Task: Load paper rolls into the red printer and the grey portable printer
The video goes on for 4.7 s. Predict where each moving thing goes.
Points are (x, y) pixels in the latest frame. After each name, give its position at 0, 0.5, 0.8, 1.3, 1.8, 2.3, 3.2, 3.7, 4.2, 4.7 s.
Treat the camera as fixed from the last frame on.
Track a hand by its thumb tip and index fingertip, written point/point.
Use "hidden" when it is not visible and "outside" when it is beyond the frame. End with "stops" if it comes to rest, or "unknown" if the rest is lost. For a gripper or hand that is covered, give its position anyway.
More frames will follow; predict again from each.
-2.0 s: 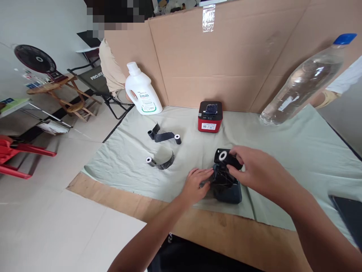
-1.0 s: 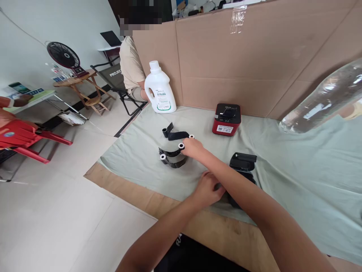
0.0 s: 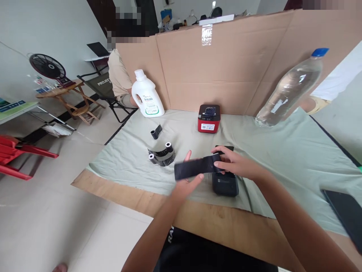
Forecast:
grey portable printer: (225, 177) (225, 177) (225, 177) (224, 171) (223, 176) (222, 176) (231, 146) (232, 123) stops
red printer with black lid: (209, 119) (209, 119) (209, 119) (209, 119) (209, 119) (209, 119) (209, 119) (209, 119) (209, 118) (216, 148)
black paper roll with white core: (214, 162) (223, 170) (224, 170) (225, 169) hidden hidden hidden hidden hidden hidden
left hand: (203, 174)/(191, 152) (231, 215)/(226, 197) (231, 213)/(231, 200) (225, 207)/(233, 202) (228, 210)/(236, 206) (227, 210)/(236, 207) (239, 220)/(242, 202) (243, 224)/(239, 200) (204, 119)/(202, 114) (207, 159)/(202, 141)
right hand: (215, 162)/(210, 155) (227, 168)/(219, 164) (226, 165)/(221, 164) (227, 154)/(227, 145) (227, 170)/(223, 166) (223, 170)/(221, 160) (225, 146)/(236, 136) (226, 120)/(236, 115) (213, 129)/(217, 113) (217, 160)/(230, 139)

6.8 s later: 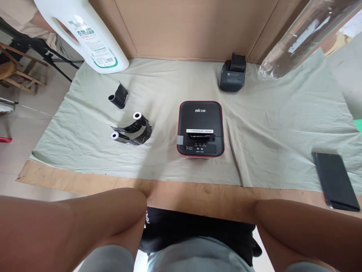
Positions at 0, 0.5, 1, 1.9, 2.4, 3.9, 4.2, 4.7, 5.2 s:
red printer with black lid: (200, 129) (200, 129) (200, 130) (203, 132) (201, 127) (206, 120) (217, 96) (213, 97) (212, 96)
black paper roll with white core: hidden hidden hidden (201, 138) (201, 136) (223, 118) (233, 93) (231, 88) (167, 136)

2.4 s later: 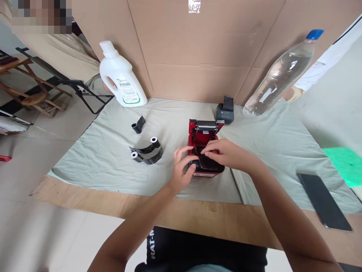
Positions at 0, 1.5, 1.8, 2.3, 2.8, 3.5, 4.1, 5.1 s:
red printer with black lid: (205, 150) (207, 145) (215, 128) (212, 128) stops
black paper roll with white core: (206, 156) (220, 144) (226, 127) (225, 124) (177, 156) (184, 159) (184, 158) (187, 157)
left hand: (195, 163)/(199, 160) (203, 157)/(191, 137) (207, 138)/(199, 121) (201, 135)/(199, 123) (171, 143)/(176, 141) (182, 152)/(185, 149) (183, 154)/(185, 154) (184, 161)/(189, 153)
right hand: (207, 150)/(201, 155) (221, 148)/(223, 136) (224, 128)/(226, 123) (220, 128)/(225, 122) (177, 155)/(177, 146) (183, 160)/(181, 151) (184, 161)/(184, 159) (188, 159)/(185, 143)

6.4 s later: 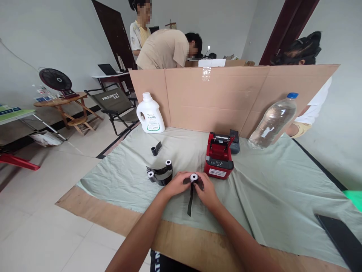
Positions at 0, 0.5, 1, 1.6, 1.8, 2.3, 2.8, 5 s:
red printer with black lid: (219, 156) (219, 156) (219, 156) (219, 156) (219, 156) (219, 159) (219, 159) (206, 142)
black paper roll with white core: (194, 180) (191, 180) (204, 169) (217, 157) (217, 157) (219, 158) hidden hidden
left hand: (191, 183)/(198, 177) (187, 181)/(191, 180) (197, 195)/(190, 180) (220, 172)/(222, 165) (216, 171)/(220, 166) (216, 174)/(221, 169) (208, 155)/(207, 151) unknown
right hand: (196, 183)/(193, 174) (195, 182)/(191, 174) (205, 170)/(201, 162) (218, 154)/(216, 152) (220, 151)/(218, 151) (231, 147)/(229, 144) (228, 157)/(233, 147) (219, 141)/(221, 137)

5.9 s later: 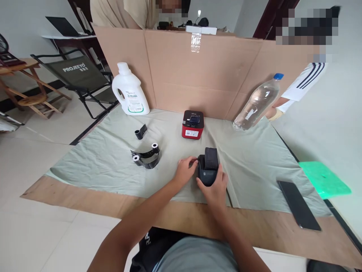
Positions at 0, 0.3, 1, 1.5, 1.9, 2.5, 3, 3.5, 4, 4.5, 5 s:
left hand: (197, 162)/(200, 161) (198, 166)/(201, 164) (198, 167)/(197, 174) (198, 168)/(197, 174) (198, 168)/(197, 174) (198, 167)/(197, 173) (197, 169)/(197, 174) (197, 167)/(197, 174) (195, 173)/(197, 167) (192, 180)/(197, 171) (193, 179)/(196, 172)
right hand: (198, 177)/(221, 163) (198, 180)/(223, 166) (201, 184)/(217, 171) stops

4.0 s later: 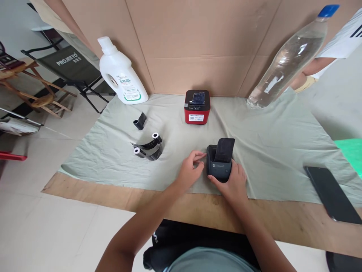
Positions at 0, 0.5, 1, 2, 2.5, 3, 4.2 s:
left hand: (202, 164)/(204, 157) (200, 170)/(204, 160) (200, 170)/(204, 161) (203, 159)/(208, 150) (204, 159)/(208, 150) (206, 157)/(209, 146) (210, 156)/(210, 145)

